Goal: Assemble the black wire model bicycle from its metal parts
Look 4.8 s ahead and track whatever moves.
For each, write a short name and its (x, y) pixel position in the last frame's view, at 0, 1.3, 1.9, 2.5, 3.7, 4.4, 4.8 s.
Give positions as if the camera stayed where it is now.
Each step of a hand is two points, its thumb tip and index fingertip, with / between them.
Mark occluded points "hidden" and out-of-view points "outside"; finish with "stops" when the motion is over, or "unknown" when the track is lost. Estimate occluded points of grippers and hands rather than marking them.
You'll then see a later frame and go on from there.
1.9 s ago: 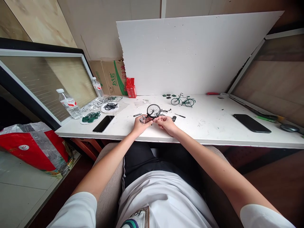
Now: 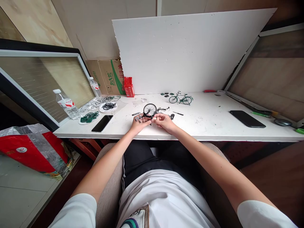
right hand: (153, 120)/(153, 118) (154, 120)/(153, 119) (153, 120)/(152, 119) (154, 118)/(153, 121) (151, 120)/(152, 122) (152, 120)/(153, 122) (162, 109)/(163, 113)

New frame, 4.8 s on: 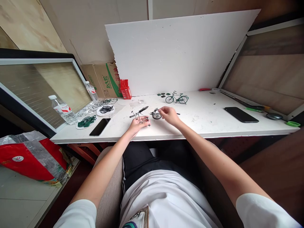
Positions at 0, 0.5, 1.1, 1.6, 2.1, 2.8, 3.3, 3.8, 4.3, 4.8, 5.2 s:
small black screwdriver: (177, 114) (175, 112) (154, 114) (153, 117) stops
right hand: (159, 110)/(159, 113) (178, 112)/(177, 114) (156, 114)/(153, 114) (155, 116)/(153, 116) (155, 116)/(153, 116) (154, 117)/(153, 117) stops

